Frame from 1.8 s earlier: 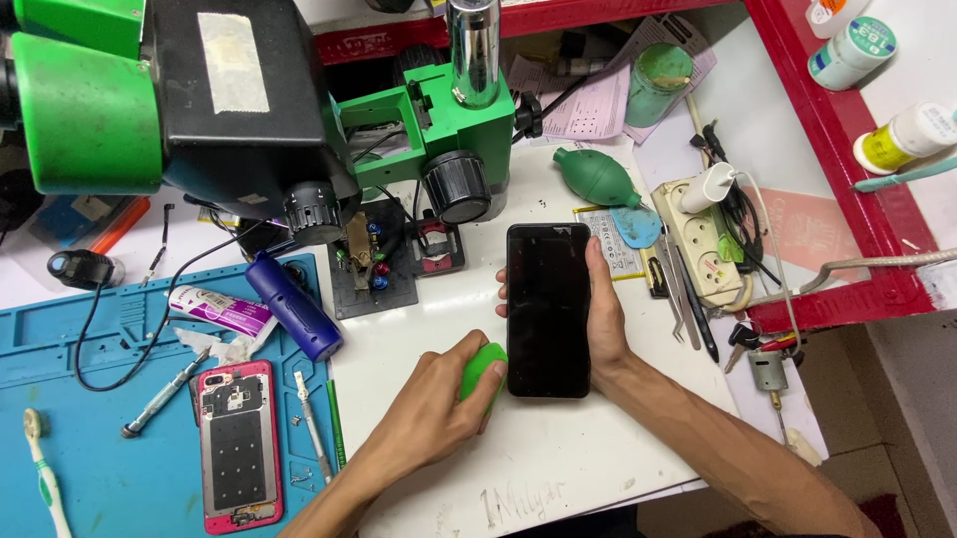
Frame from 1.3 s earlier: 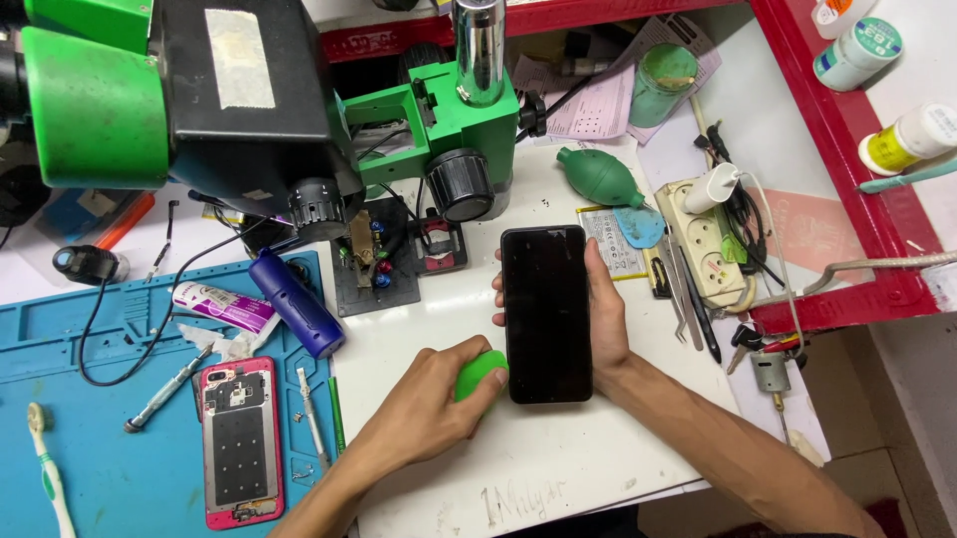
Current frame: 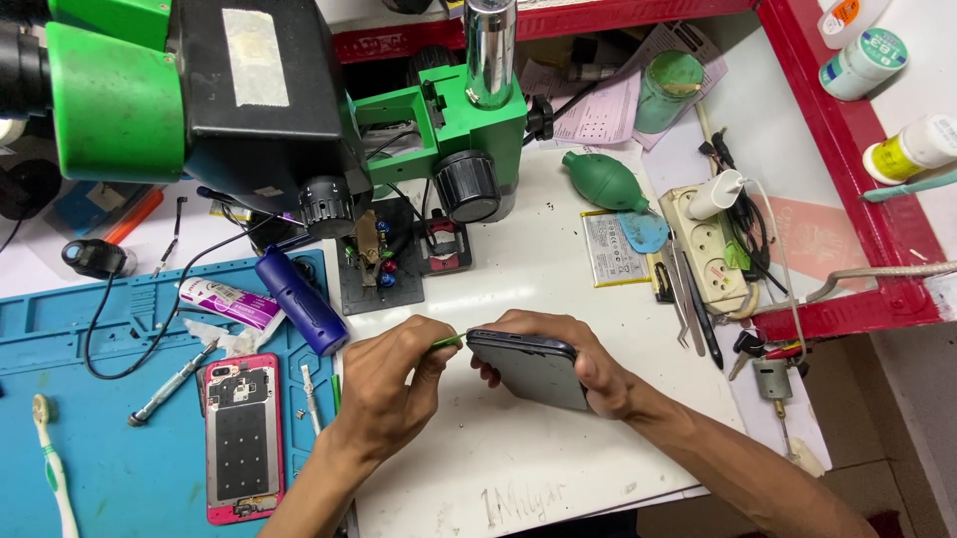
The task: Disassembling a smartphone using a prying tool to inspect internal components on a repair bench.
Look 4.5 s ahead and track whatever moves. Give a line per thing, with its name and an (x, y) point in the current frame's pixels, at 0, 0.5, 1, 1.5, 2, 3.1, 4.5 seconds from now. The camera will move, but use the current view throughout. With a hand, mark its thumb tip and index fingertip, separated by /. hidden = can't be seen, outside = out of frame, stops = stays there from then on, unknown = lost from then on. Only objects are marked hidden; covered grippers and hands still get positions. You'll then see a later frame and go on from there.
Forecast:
black smartphone body: (528, 368) (526, 374) (521, 372) (534, 363) (504, 436) (499, 383) (511, 387)
green plastic pry tool: (446, 342) (443, 350) (450, 340) (433, 337) (472, 347) (454, 353) (447, 360)
left hand: (445, 339)/(447, 341) (441, 350)/(439, 358) (440, 339)/(443, 355) (440, 312)/(438, 332) (463, 333)/(496, 339) (502, 359)/(470, 270) (459, 392)/(450, 332)
right hand: (579, 360)/(481, 344) (567, 355)/(471, 364) (551, 344)/(462, 345) (574, 361)/(486, 310) (502, 502)/(502, 412) (502, 413)/(472, 271) (518, 404)/(467, 286)

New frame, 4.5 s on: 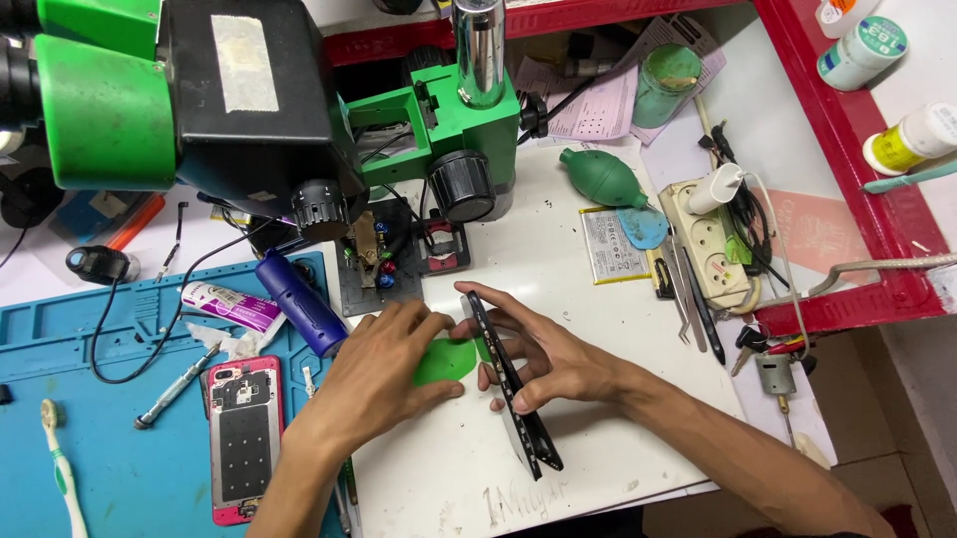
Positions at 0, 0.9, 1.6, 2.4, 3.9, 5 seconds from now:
black smartphone body: (508, 387) (543, 376) (549, 376) (549, 364) (523, 349) (494, 352)
green plastic pry tool: (446, 360) (442, 330) (445, 336) (436, 328) (404, 323) (404, 323)
left hand: (459, 392)/(449, 332) (440, 335)/(453, 334) (445, 339)/(448, 348) (451, 327)/(447, 343) (483, 345)/(466, 339) (505, 370)/(486, 291)
right hand: (515, 403)/(464, 287) (562, 375)/(449, 344) (544, 383)/(470, 377) (534, 343)/(464, 359) (502, 350)/(482, 253) (495, 360)/(499, 249)

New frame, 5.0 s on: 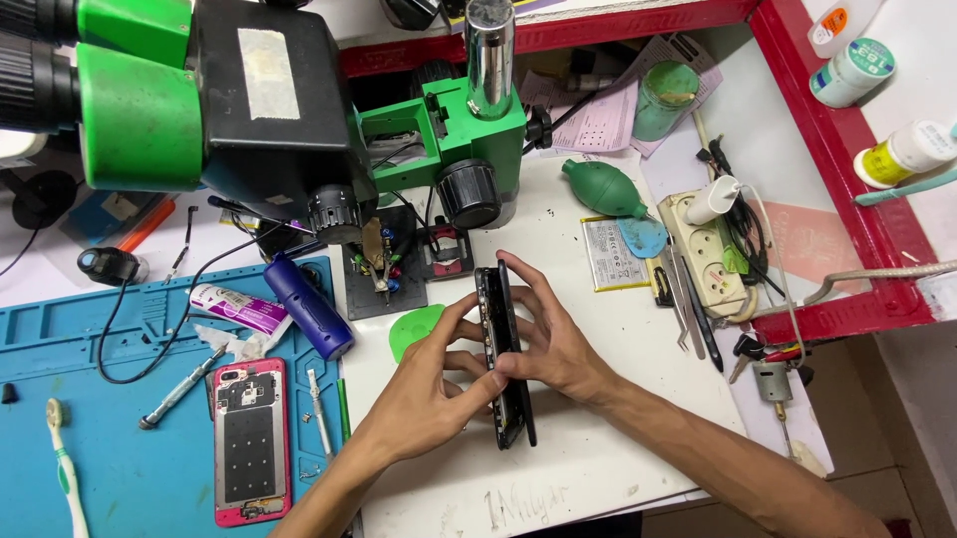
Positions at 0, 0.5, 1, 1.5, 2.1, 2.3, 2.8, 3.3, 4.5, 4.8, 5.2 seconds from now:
black smartphone body: (498, 356) (500, 358) (515, 377) (517, 380) (516, 378) (517, 375) (513, 377) (532, 386) (523, 386) stops
dark blue phone back cover: (520, 356) (510, 353) (520, 376) (519, 378) (517, 379) (518, 374) (514, 377) (499, 382) (447, 401) (443, 402) (449, 414)
left hand: (508, 372)/(490, 296) (477, 349)/(458, 295) (478, 369)/(472, 312) (469, 344)/(473, 308) (481, 337)/(475, 307) (478, 334)/(475, 302) (477, 340)/(471, 298) (520, 358)/(474, 282) (449, 345)/(448, 301) (429, 349)/(419, 318) (486, 358)/(485, 335)
right hand: (500, 363)/(503, 256) (507, 333)/(502, 261) (523, 353)/(525, 288) (522, 355)/(525, 294) (521, 348)/(524, 295) (524, 344)/(524, 288) (527, 348)/(517, 293) (521, 326)/(501, 291) (453, 344)/(431, 311) (468, 370)/(462, 317) (500, 371)/(489, 314)

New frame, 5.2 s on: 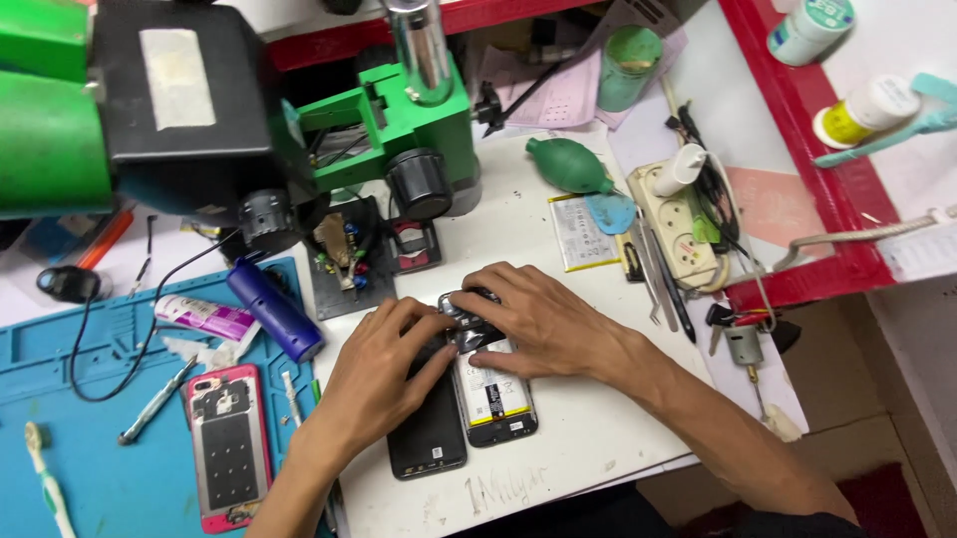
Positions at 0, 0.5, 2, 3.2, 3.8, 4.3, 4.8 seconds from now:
black smartphone body: (490, 371) (494, 337) (495, 337) (490, 333) (499, 341) (487, 366) (486, 368)
dark blue phone back cover: (423, 407) (421, 365) (421, 365) (421, 365) (415, 362) (423, 404) (421, 387)
small grey motor rotary tool: (745, 345) (745, 345) (734, 335) (738, 254) (723, 261) stops
left hand: (454, 349)/(453, 326) (566, 381)/(567, 370) (588, 385)/(589, 373) (569, 393)/(571, 377) (540, 398)/(540, 374) (438, 357)/(444, 345) (417, 340)/(417, 330)
right hand: (471, 360)/(457, 304) (669, 363)/(674, 345) (723, 362)/(726, 325) (719, 278)/(716, 261) (728, 274)/(680, 254) (554, 323)/(533, 315) (458, 359)/(440, 314)

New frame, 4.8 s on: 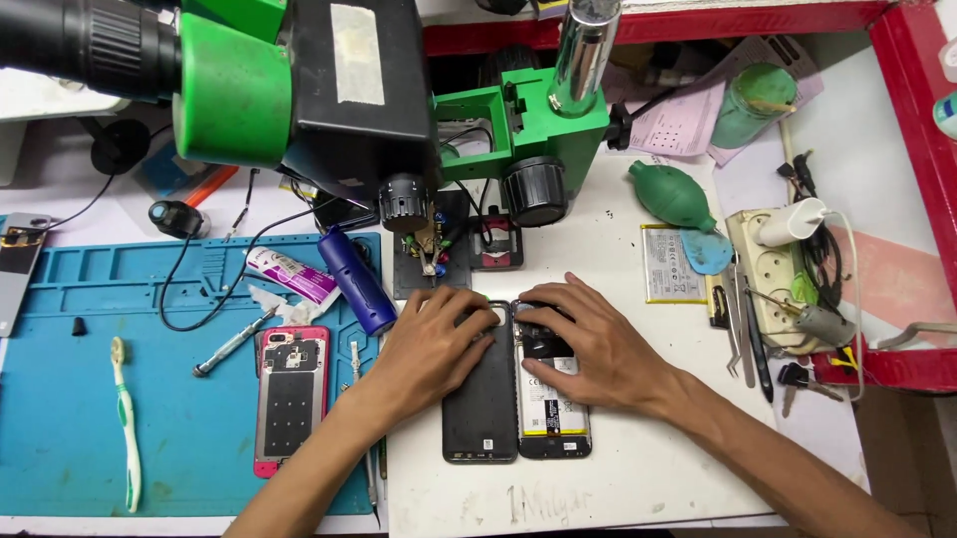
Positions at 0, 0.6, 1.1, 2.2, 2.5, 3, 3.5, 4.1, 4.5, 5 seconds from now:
green plastic pry tool: (476, 308) (476, 308) (476, 308) (454, 319) (456, 316) (435, 342) (415, 327) (399, 316) stops
left hand: (487, 338)/(490, 329) (483, 339)/(487, 334) (463, 328)/(473, 322) (453, 352)/(464, 293) (449, 350)/(446, 308) (435, 369)/(421, 335) (424, 349)/(394, 325) (470, 367)/(469, 325) (463, 367)/(457, 327) (478, 341)/(476, 331)
right hand: (526, 365)/(516, 318) (541, 362)/(534, 342) (532, 398)/(520, 336) (536, 463)/(503, 400) (540, 463)/(507, 401) (541, 466)/(508, 406) (526, 467)/(493, 393) (530, 451)/(493, 383) (545, 435)/(522, 316) (545, 424)/(520, 301)

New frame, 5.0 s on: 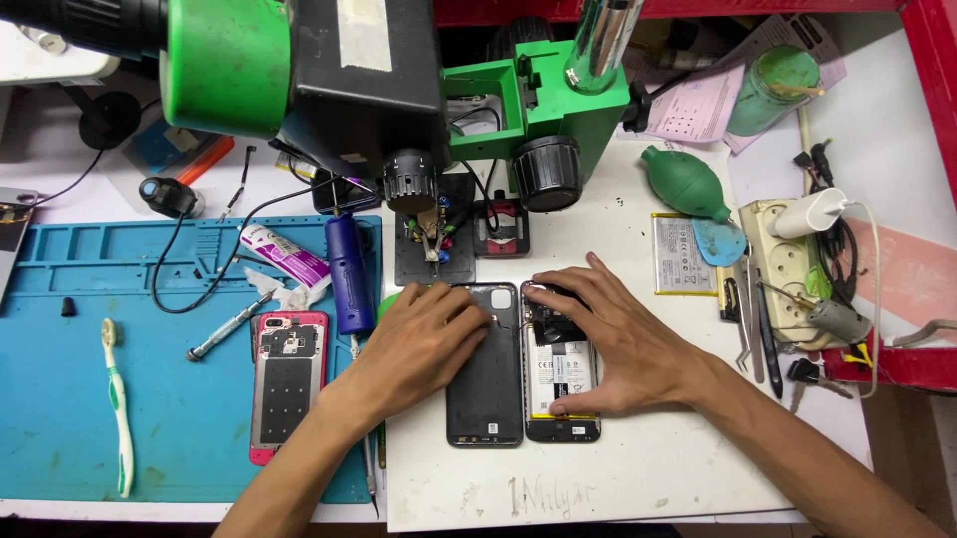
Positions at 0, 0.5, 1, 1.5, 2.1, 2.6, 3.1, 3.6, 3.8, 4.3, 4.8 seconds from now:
left hand: (482, 331)/(481, 321) (517, 314)/(523, 310) (521, 321)/(529, 313) (525, 313)/(535, 316) (526, 311)/(533, 319) (523, 307)/(533, 320) (485, 319)/(492, 309) (473, 345)/(466, 333) (463, 338)/(463, 332) (443, 321)/(454, 317) (432, 319)/(444, 313)
right hand: (549, 417)/(527, 291) (550, 416)/(532, 287) (549, 412)/(534, 282) (547, 407)/(538, 279) (547, 402)/(540, 280) (546, 402)/(539, 282) (545, 402)/(532, 286) (551, 401)/(533, 287) (553, 402)/(534, 288) (554, 403)/(535, 290) (558, 376)/(551, 314)

